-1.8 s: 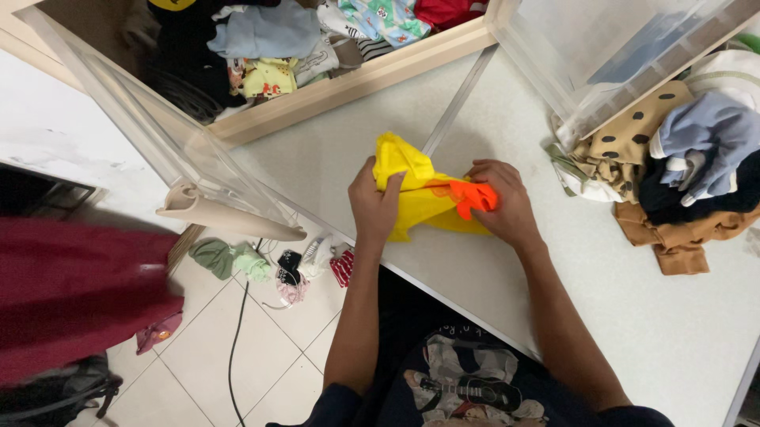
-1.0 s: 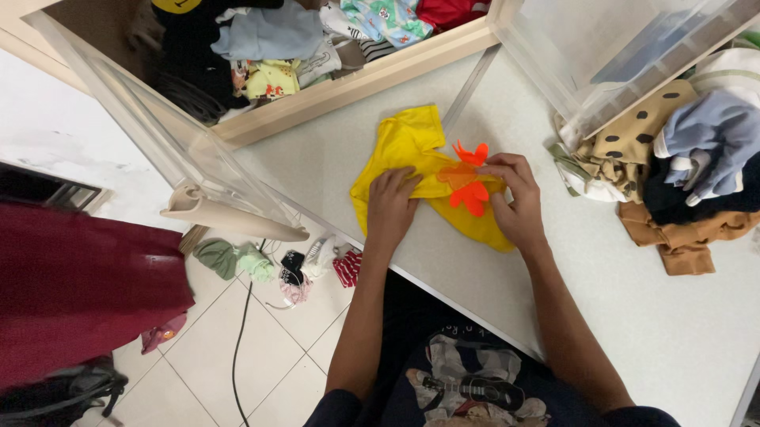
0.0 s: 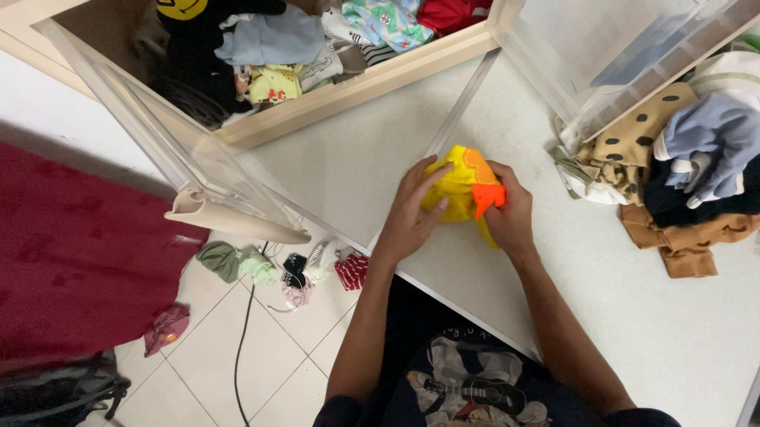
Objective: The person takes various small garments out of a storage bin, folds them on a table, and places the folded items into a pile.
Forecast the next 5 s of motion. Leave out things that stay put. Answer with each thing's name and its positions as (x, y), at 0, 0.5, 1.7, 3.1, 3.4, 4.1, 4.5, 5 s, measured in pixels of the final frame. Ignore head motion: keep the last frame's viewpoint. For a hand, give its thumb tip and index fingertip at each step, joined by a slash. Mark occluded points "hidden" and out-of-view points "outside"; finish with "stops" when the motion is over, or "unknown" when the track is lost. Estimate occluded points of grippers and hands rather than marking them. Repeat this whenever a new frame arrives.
bright yellow garment with orange trim: (463, 187) (456, 185) (496, 192) (742, 230) (711, 211) (719, 213) (719, 227) (744, 231)
left hand: (439, 197)/(446, 168) (460, 209)/(442, 153) (491, 204)/(489, 169) (605, 228)/(644, 202) (608, 214)/(642, 190) (593, 219)/(621, 198) (581, 227)/(587, 223) (571, 223)/(576, 223)
right hand: (483, 196)/(481, 165) (469, 211)/(476, 156) (502, 220)/(521, 173) (725, 256)/outside (657, 236)/(716, 227) (707, 243)/(736, 237) (671, 234)/(685, 230) (674, 233)/(711, 218)

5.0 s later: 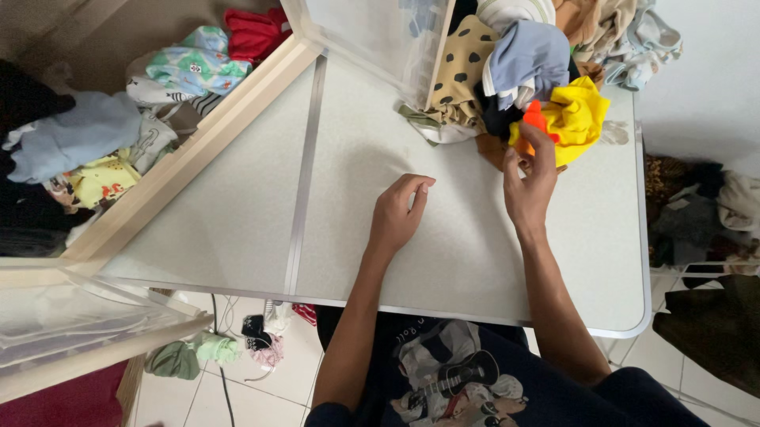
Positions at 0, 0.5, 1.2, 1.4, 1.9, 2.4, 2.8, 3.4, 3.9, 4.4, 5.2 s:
green and blue patterned garment: (197, 63) (197, 63) (197, 63) (197, 63) (197, 63) (197, 63) (198, 63) (263, 119) (296, 150) (295, 151) (335, 197)
left hand: (424, 185)/(429, 182) (388, 194)/(395, 191) (302, 216)/(307, 211) (291, 216)/(296, 209) (232, 131)/(222, 120) (218, 102)/(208, 96) (197, 93)/(185, 82) (270, 196)/(270, 194) (303, 209)/(291, 198) (287, 217)/(277, 199) (197, 221)/(193, 211)
right hand: (507, 153)/(524, 128) (415, 177)/(406, 177) (321, 194)/(316, 197) (306, 191)/(301, 195) (294, 183)/(289, 186) (295, 185)/(290, 187) (295, 186)/(290, 188) (304, 178)/(300, 155) (300, 183)/(298, 168) (321, 194)/(300, 166) (348, 135)/(349, 128)

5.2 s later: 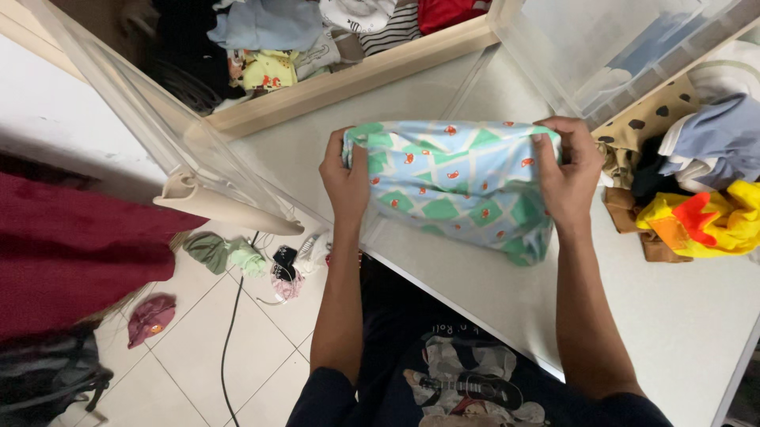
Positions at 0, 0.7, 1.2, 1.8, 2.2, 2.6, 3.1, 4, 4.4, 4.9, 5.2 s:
green and blue patterned garment: (454, 184) (444, 195) (449, 194) (554, 209) (595, 228) (579, 211) (590, 108) (542, 74) (562, 54) (530, 81) (530, 81)
clear plastic cabinet door with beige handle: (606, 52) (606, 52) (606, 52) (606, 52) (652, 63) (614, 59) (497, 48) (497, 27) (502, 34) (543, 58) (586, 60)
left hand: (361, 142)/(360, 132) (438, 204)/(429, 161) (437, 179)/(432, 170) (546, 171)/(544, 166) (637, 169)/(672, 129) (577, 170)/(611, 130) (489, 156)/(477, 115) (487, 162)/(478, 126) (482, 168)/(478, 134) (491, 170)/(492, 136) (487, 184)/(503, 156)
right hand: (540, 136)/(545, 129) (446, 221)/(450, 183) (467, 226)/(473, 185) (558, 225)/(597, 190) (622, 229)/(661, 220) (595, 219)/(631, 193) (587, 134)/(626, 111) (507, 138)/(514, 104) (508, 110)/(526, 65) (498, 156)/(506, 148) (526, 155)/(534, 140)

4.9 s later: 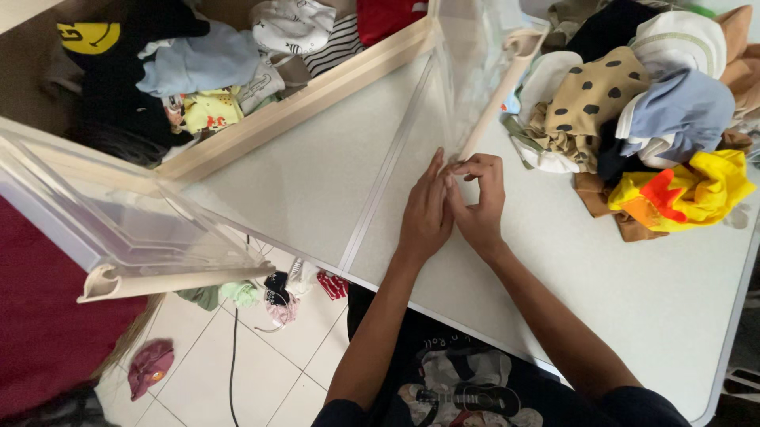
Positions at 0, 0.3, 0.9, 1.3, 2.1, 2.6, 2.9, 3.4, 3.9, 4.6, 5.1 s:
red shirt with white lettering: (389, 18) (389, 18) (389, 18) (389, 18) (389, 18) (383, 15) (374, 16) (374, 77) (374, 84) (393, 136) (403, 175)
clear plastic cabinet door with beige handle: (481, 69) (525, 62) (551, 23) stops
left hand: (447, 191)/(441, 160) (446, 206)/(456, 178) (380, 197)/(384, 186) (375, 195)/(381, 189) (365, 187)/(372, 183) (364, 190)/(371, 184) (365, 189)/(370, 184) (362, 187)/(348, 164) (364, 190)/(362, 174) (380, 195)/(371, 177) (392, 219)/(401, 209)
right hand: (451, 178)/(457, 170) (479, 172)/(484, 157) (425, 193)/(421, 189) (399, 171)/(396, 167) (342, 57)/(353, 46) (345, 57)/(349, 48) (350, 55)/(339, 36) (385, 127)/(377, 122) (370, 159)/(368, 137) (394, 237)/(395, 228) (420, 201)/(417, 198)

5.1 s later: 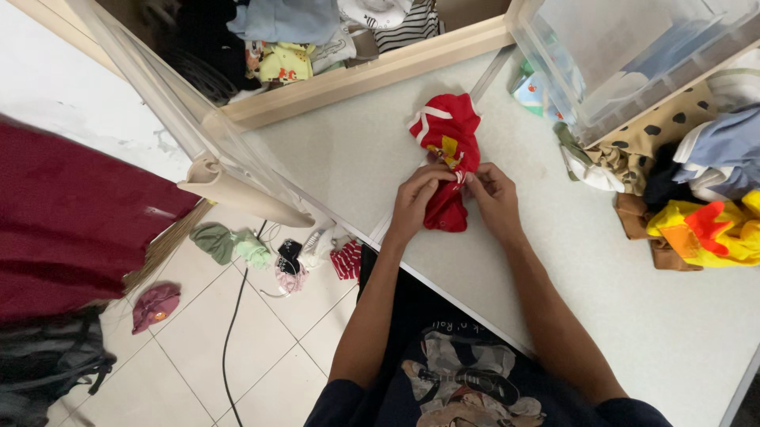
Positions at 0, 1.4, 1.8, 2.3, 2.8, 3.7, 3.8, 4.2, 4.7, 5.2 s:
red shirt with white lettering: (448, 158) (470, 168) (470, 168) (470, 176) (512, 174) outside outside outside (739, 188) (739, 188)
left hand: (440, 185)/(451, 177) (441, 174)/(440, 160) (447, 175)/(449, 164) (431, 146)/(426, 146) (500, 183)/(494, 145) (617, 210)/(633, 188) (615, 210)/(632, 187) (603, 208)/(615, 194) (540, 187)/(548, 186) (450, 173)/(458, 164)
right hand: (470, 175)/(466, 172) (492, 191)/(506, 147) (494, 174)/(501, 167) (511, 179)/(515, 155) (529, 173)/(549, 151) outside outside (710, 199)/(755, 187) (610, 199)/(612, 193) (470, 163)/(463, 167)

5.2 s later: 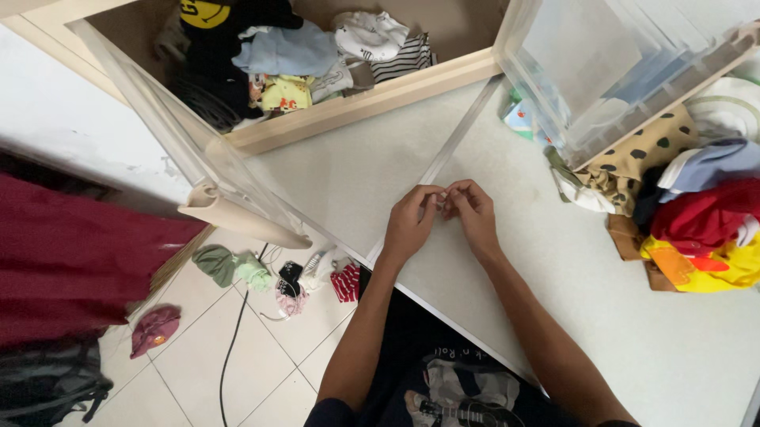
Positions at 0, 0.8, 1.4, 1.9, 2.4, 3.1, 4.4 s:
pale yellow printed garment: (285, 94) (285, 94) (285, 94) (285, 94) (285, 94) (269, 93) (345, 141)
clear plastic cabinet door with beige handle: (184, 145) (184, 145) (184, 145) (184, 145) (153, 184) (141, 180) (141, 180)
left hand: (435, 198)/(442, 190) (423, 202)/(426, 197) (411, 198)/(415, 194) (330, 176)/(335, 168) (282, 188)/(289, 182) (266, 99)/(245, 81) (347, 162)/(345, 155)
right hand: (455, 188)/(449, 192) (438, 199)/(435, 199) (428, 194)/(423, 196) (377, 178)/(372, 179) (340, 164)/(335, 167) (326, 169)/(322, 170) (359, 148)/(359, 137)

